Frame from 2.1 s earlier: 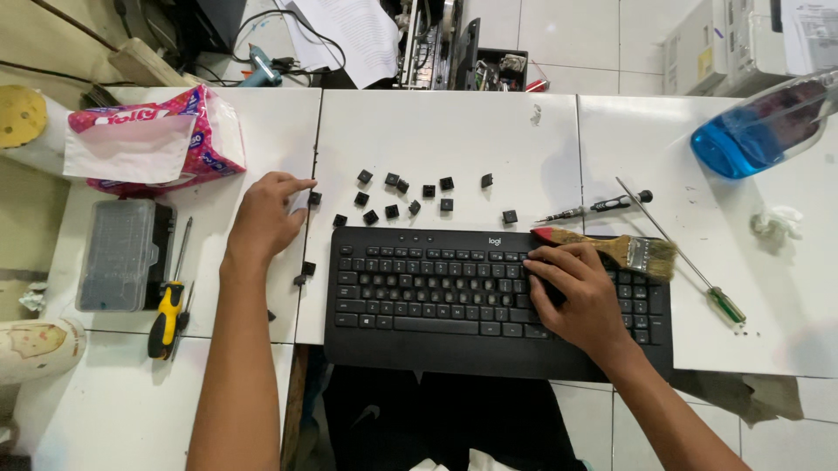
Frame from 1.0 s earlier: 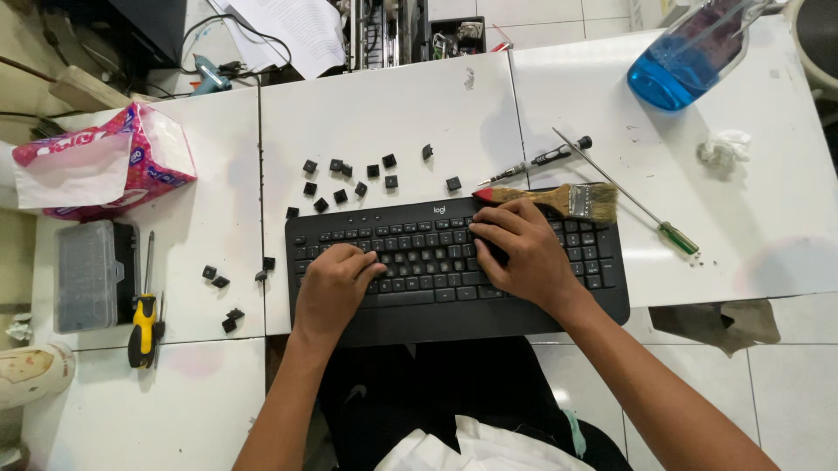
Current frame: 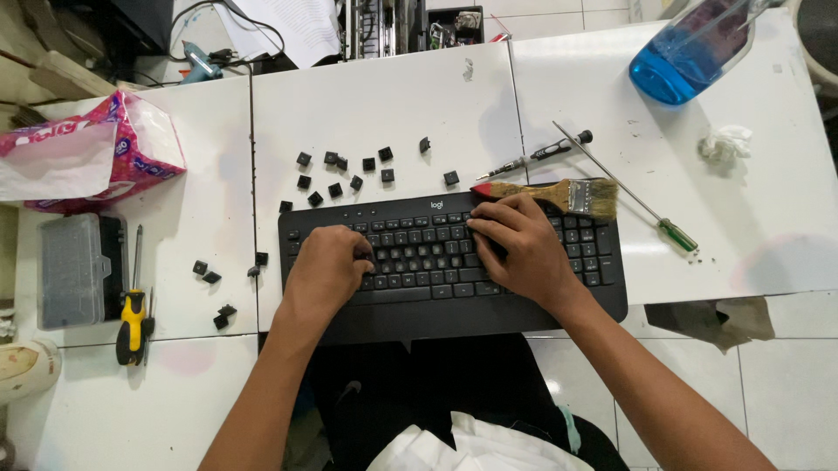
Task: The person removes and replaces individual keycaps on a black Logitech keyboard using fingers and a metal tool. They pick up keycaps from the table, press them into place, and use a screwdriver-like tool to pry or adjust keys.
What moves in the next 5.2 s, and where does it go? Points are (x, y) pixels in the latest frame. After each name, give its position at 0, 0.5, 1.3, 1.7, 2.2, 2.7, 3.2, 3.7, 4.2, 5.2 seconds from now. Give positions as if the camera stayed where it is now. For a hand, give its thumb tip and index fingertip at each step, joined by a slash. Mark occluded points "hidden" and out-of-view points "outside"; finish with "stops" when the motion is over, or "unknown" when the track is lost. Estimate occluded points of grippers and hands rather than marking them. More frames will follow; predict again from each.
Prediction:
black keycap: (228, 310) (228, 310) (228, 310) (228, 310) (228, 310) (228, 310) (228, 310) (228, 310) (228, 310) (214, 294)
left hand: (363, 262)/(365, 249) (364, 265)/(365, 247) (365, 261)/(364, 250) (368, 270)/(367, 250) (376, 278)/(373, 257) (360, 264)/(363, 251) (349, 179)/(355, 187) (348, 170)/(353, 181) (323, 178)/(329, 173) (230, 294)/(206, 284)

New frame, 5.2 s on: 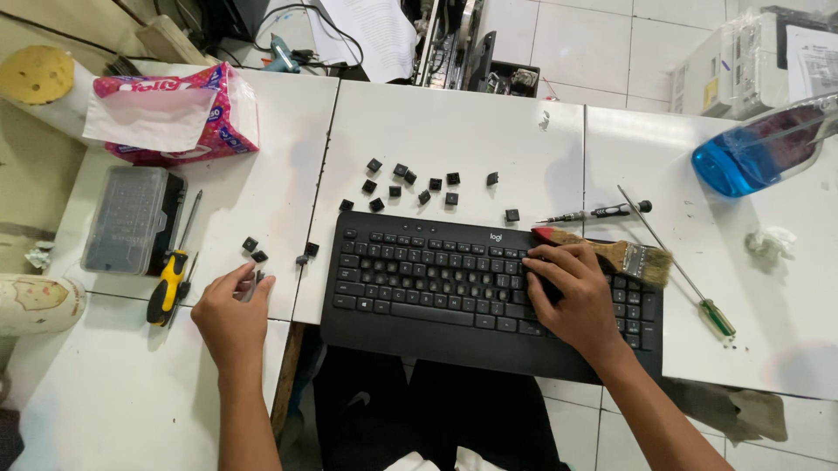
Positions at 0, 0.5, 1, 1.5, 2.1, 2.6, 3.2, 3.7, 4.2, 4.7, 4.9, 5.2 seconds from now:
long green-handled screwdriver: (683, 273) (683, 273) (683, 273) (667, 265) (733, 293) (565, 360) (515, 385) (527, 370) (504, 372) (503, 386) (479, 390) (488, 393)
left hand: (271, 280)/(251, 265) (375, 187)/(371, 170) (365, 200)/(365, 185) (419, 302)/(416, 285) (424, 300)/(432, 280) (432, 310)/(432, 284) (432, 309)/(438, 293) (442, 309)/(439, 292) (432, 314)/(433, 294) (431, 313)/(438, 293) (432, 313)/(441, 290) (431, 311)/(448, 294)
right hand: (529, 271)/(522, 261) (526, 270)/(519, 261) (529, 265)/(522, 255) (633, 275)/(630, 262) (727, 346)/(723, 334) (598, 398)/(570, 357) (559, 468)/(525, 390) (553, 415)/(532, 388) (537, 407)/(519, 386) (535, 428)/(517, 395) (508, 440)/(495, 404) (516, 444)/(501, 408)

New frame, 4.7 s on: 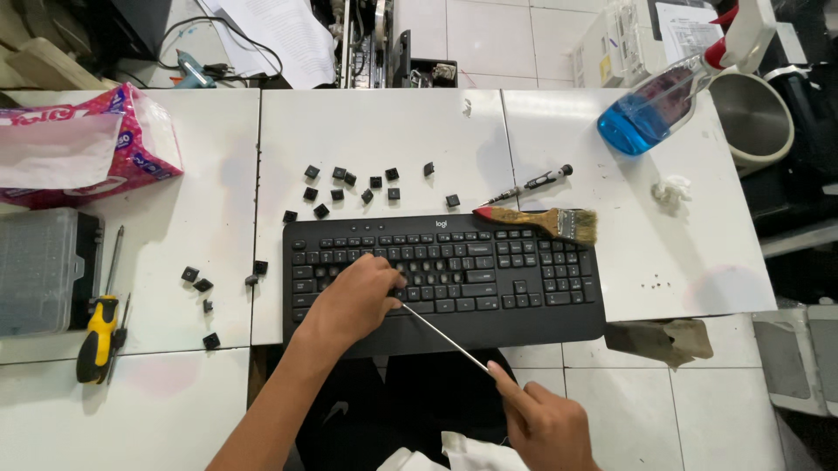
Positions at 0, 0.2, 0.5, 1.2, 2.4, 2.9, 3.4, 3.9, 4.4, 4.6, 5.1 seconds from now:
long green-handled screwdriver: (478, 364) (457, 372) (465, 373) (469, 359) (478, 319) (566, 321) (559, 323) (533, 326) (551, 285) (519, 234) (500, 206)
left hand: (398, 306)/(402, 285) (399, 306)/(404, 282) (398, 304)/(412, 285) (396, 300)/(408, 278) (400, 298)/(401, 282) (392, 298)/(396, 288) (398, 305)/(397, 289) (398, 297)/(394, 297) (408, 328)/(400, 297) (404, 326)/(397, 296) (404, 318)/(394, 296)
right hand: (513, 393)/(493, 366) (492, 410)/(474, 380) (499, 413)/(480, 381) (507, 403)/(486, 368) (532, 340)/(497, 318) (615, 359)/(588, 324) (604, 358)/(580, 328) (574, 362)/(555, 330) (579, 312)/(571, 289) (541, 253)/(534, 238) (519, 227)/(511, 211)

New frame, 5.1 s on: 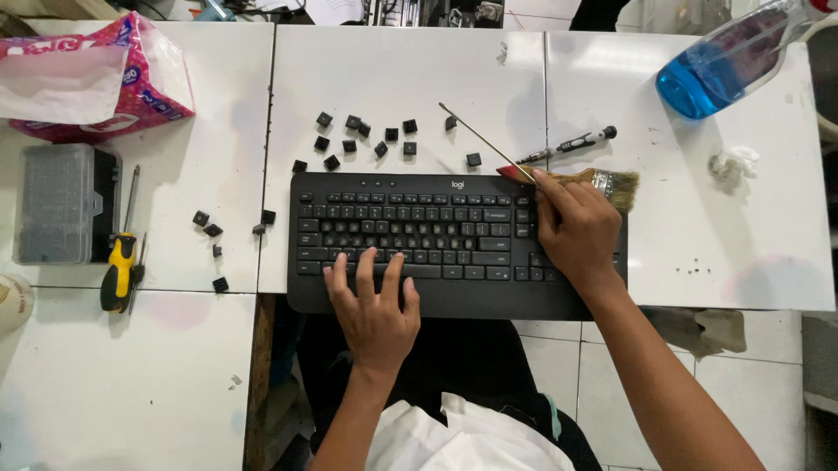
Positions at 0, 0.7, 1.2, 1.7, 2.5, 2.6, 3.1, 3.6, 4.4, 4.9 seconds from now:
black keycap: (200, 218) (200, 218) (200, 218) (200, 218) (200, 218) (200, 218) (200, 218) (195, 219) (238, 200) (304, 208)
left hand: (407, 280)/(398, 257) (390, 269)/(385, 245) (380, 245)/(379, 224) (380, 250)/(378, 229) (375, 248)/(377, 221) (377, 248)/(378, 225) (240, 242)/(240, 222) (190, 233)/(200, 208) (248, 208)/(237, 190) (306, 214)/(305, 192)

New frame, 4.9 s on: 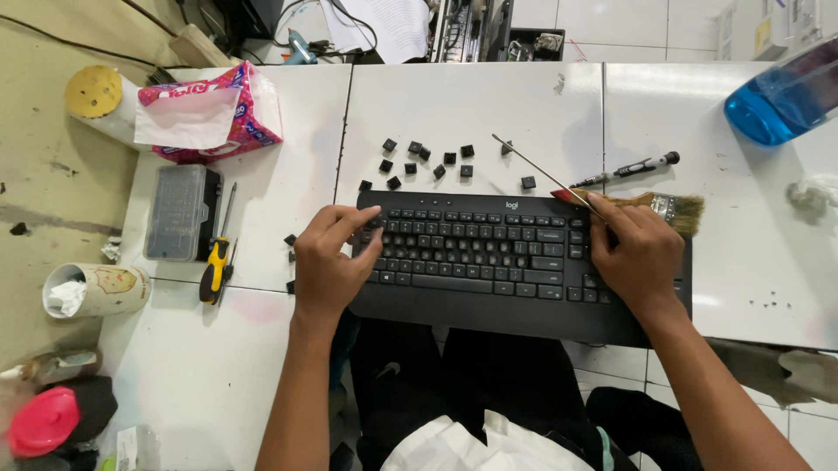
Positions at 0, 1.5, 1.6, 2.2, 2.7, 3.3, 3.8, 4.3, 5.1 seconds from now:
black keycap: (375, 221) (398, 242) (396, 242) (402, 248) (392, 243) (388, 240) (385, 238) (381, 239) hidden
left hand: (376, 227)/(377, 207) (403, 245)/(390, 236) (404, 243)/(393, 235) (388, 251)/(402, 242) (392, 247)/(394, 236) (387, 245)/(399, 240) (379, 247)/(383, 228) (380, 246)/(383, 233) (383, 253)/(383, 242)

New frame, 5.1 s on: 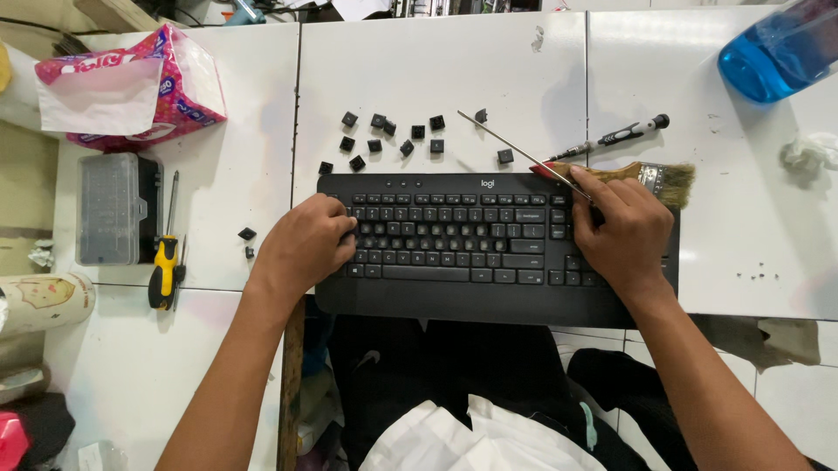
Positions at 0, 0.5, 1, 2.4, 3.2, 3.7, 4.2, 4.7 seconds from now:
left hand: (350, 241)/(349, 229) (348, 235)/(348, 233) (339, 223)/(340, 237) (350, 236)/(354, 222) (349, 236)/(346, 236) (365, 268)/(355, 226) (375, 259)/(355, 217) (232, 268)/(193, 255)
right hand: (578, 190)/(573, 171) (579, 189)/(572, 171) (584, 187)/(572, 170) (583, 191)/(573, 170) (574, 190)/(568, 172) (589, 180)/(582, 157) (583, 191)/(577, 166) (579, 195)/(571, 170)

